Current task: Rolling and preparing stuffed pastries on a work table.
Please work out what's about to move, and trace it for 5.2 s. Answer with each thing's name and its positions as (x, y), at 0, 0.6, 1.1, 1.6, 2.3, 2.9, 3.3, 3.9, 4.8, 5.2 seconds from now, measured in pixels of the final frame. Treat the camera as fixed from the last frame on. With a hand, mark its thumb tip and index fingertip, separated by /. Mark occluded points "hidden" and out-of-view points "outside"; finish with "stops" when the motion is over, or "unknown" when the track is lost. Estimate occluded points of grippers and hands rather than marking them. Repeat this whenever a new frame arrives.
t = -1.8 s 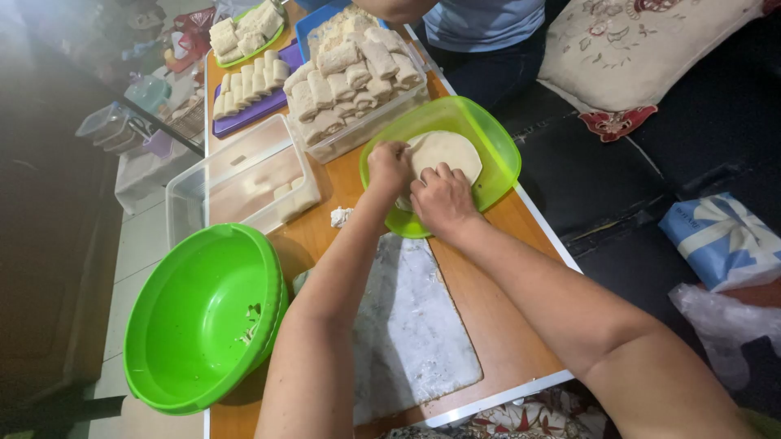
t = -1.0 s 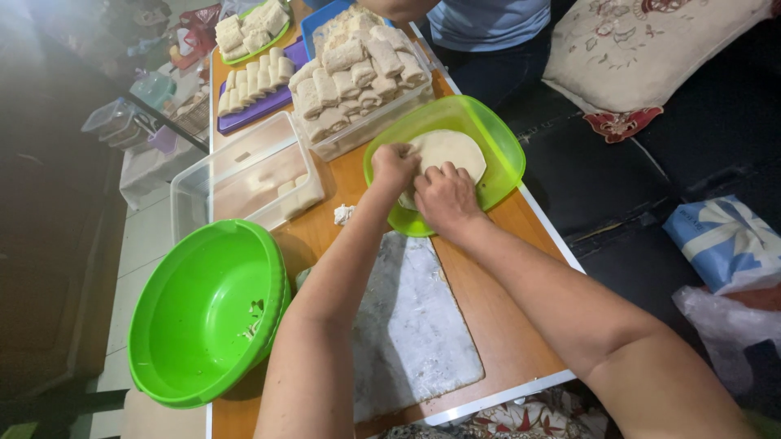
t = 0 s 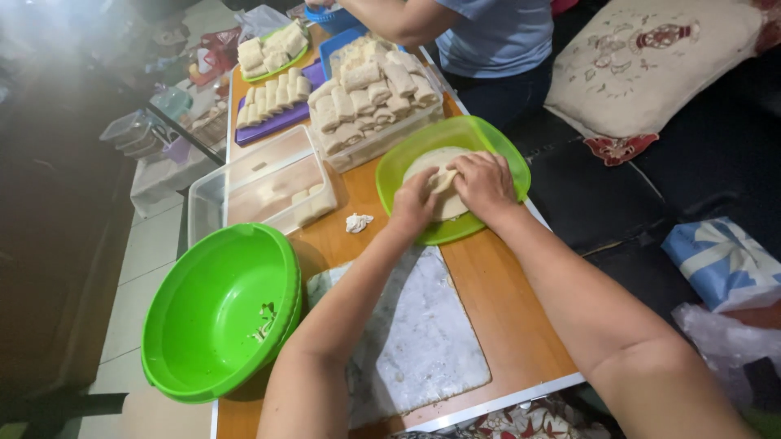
round pastry wrapper: (445, 193) (419, 224) (391, 365) (412, 314) (425, 348) (422, 366) (422, 355) (404, 418) (399, 356) (401, 349)
left hand: (434, 192)/(436, 169) (397, 222)/(407, 209) (350, 347)/(371, 360) (374, 317)/(380, 308) (388, 322)/(377, 313) (387, 345)/(378, 334) (381, 343)/(375, 316) (346, 422)/(353, 415) (373, 319)/(382, 299) (373, 316)/(385, 303)
right hand: (456, 175)/(450, 167) (422, 203)/(410, 186) (402, 363)/(382, 326) (408, 294)/(412, 296) (404, 313)/(413, 293) (420, 353)/(416, 326) (423, 320)/(415, 302) (442, 408)/(429, 403) (408, 356)/(400, 347) (380, 419)/(357, 417)

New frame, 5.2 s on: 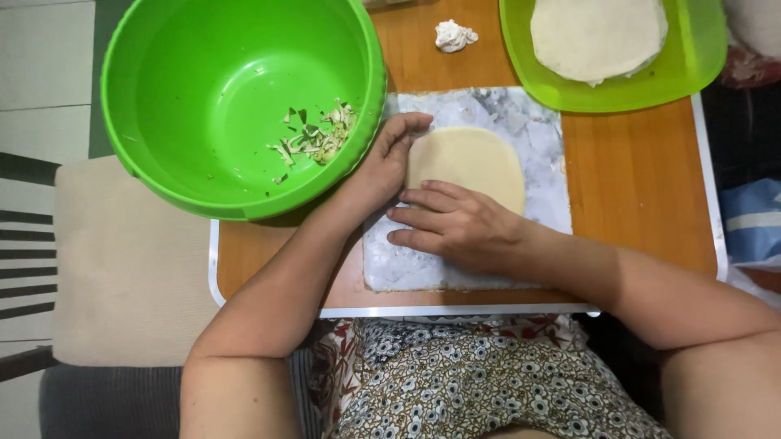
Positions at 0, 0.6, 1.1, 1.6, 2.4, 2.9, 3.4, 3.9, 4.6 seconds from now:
round pastry wrapper: (466, 177) (452, 172) (462, 199) (462, 199) (462, 199) (452, 192) (453, 185) (460, 187) (461, 186)
left hand: (409, 134)/(427, 124) (410, 134)/(429, 122) (414, 139)/(430, 120) (418, 159)/(434, 133) (457, 215)/(457, 175) (469, 276)/(476, 247) (465, 241)/(463, 232) (456, 227)/(455, 217) (451, 215)/(444, 211)
right hand: (424, 240)/(397, 232) (417, 229)/(409, 223) (493, 156)/(480, 141) (490, 156)/(498, 146) (486, 160)/(488, 153) (487, 170)/(487, 164) (486, 207)/(490, 193) (494, 223)/(491, 209) (496, 210)/(490, 200)

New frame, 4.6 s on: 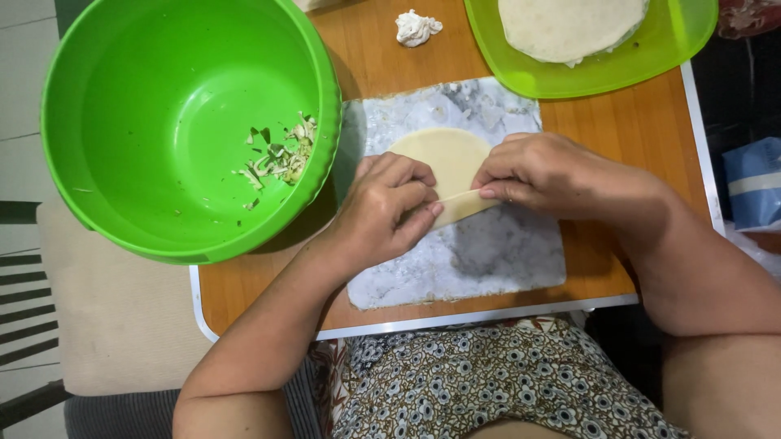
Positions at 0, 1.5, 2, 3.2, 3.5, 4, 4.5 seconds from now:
round pastry wrapper: (447, 176) (448, 201) stops
left hand: (437, 211)/(430, 206) (398, 162)/(401, 136) (402, 160)/(401, 139) (408, 150)/(400, 115) (409, 150)/(399, 109) (407, 146)/(396, 103) (406, 144)/(395, 101)
right hand: (487, 199)/(479, 187) (520, 129)/(500, 135) (518, 128)/(509, 132) (503, 119)/(478, 100) (483, 109)/(461, 80) (477, 116)/(455, 92) (484, 112)/(467, 92)

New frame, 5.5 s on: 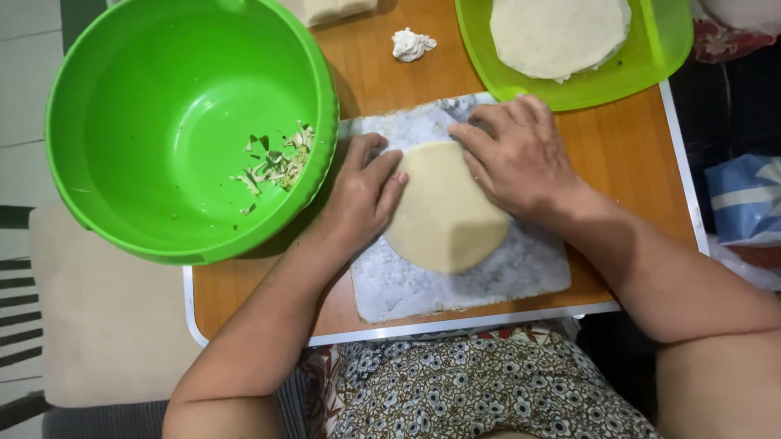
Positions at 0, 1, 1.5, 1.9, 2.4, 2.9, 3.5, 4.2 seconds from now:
round pastry wrapper: (447, 207) (447, 219) (446, 217) (445, 216) (459, 290) (441, 222) (440, 237) (446, 214)
left hand: (403, 175)/(399, 153) (406, 181)/(396, 175) (412, 188)/(402, 163) (405, 195)/(391, 180) (410, 280)/(413, 266) (403, 185)/(411, 155) (406, 218)/(434, 197) (401, 171)/(402, 142)
right hand: (466, 156)/(456, 131) (464, 172)/(469, 161) (471, 176)/(467, 156) (473, 181)/(475, 175) (522, 271)/(510, 240) (463, 178)/(453, 159) (485, 210)/(474, 207) (460, 168)/(454, 145)

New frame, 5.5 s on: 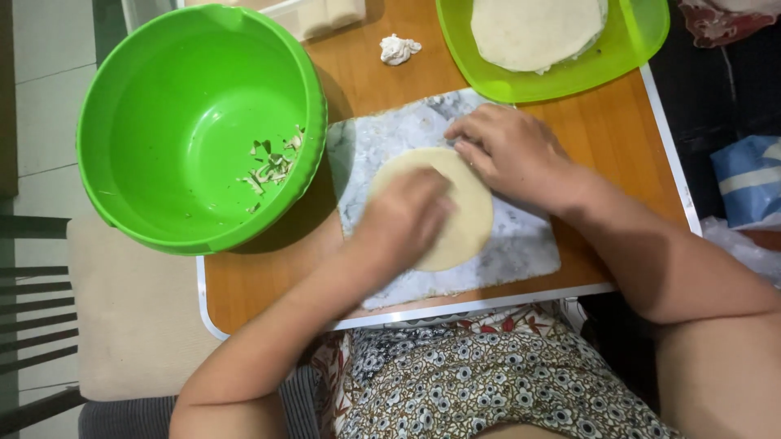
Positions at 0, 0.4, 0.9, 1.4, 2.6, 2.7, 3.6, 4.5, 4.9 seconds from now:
left hand: (446, 208)/(444, 186) (404, 182)/(401, 168) (399, 168)/(402, 152) (390, 157)/(398, 143) (413, 160)/(406, 142) (416, 155)/(416, 138) (442, 145)/(431, 114) (433, 151)/(431, 120) (430, 152)/(425, 121)
right hand: (457, 151)/(452, 136) (439, 168)/(441, 159) (433, 201)/(421, 190) (408, 274)/(394, 258) (250, 138)/(237, 132) (248, 135)/(235, 132) (246, 166)/(239, 164) (261, 172)/(240, 157) (260, 154)/(250, 156)

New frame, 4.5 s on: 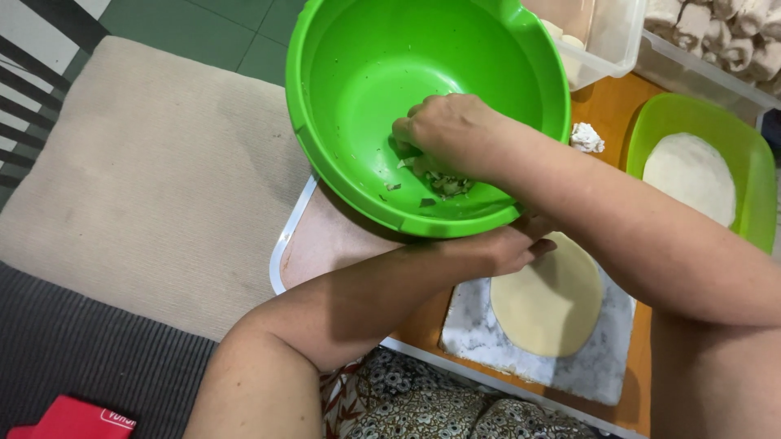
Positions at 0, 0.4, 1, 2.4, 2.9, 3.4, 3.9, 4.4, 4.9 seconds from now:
pinch of shredded filling: (412, 159) (416, 157) (565, 172) (548, 314) (547, 311) (556, 308) (560, 306) (555, 313) (560, 313)
left hand: (552, 244)/(566, 220) (554, 244)/(565, 218) (545, 238)/(554, 226) (531, 317)/(535, 307) (536, 317)/(541, 299) (537, 312)/(555, 305) (542, 305)/(559, 298) (536, 319)/(556, 312) (545, 307)/(558, 304)
right hand: (419, 168)/(408, 142) (428, 152)/(413, 146) (579, 186)/(573, 170) (571, 326)/(567, 317) (559, 330)/(563, 323) (581, 331)/(581, 324) (584, 328)/(591, 325) (578, 327)/(579, 319) (553, 380)/(564, 361)

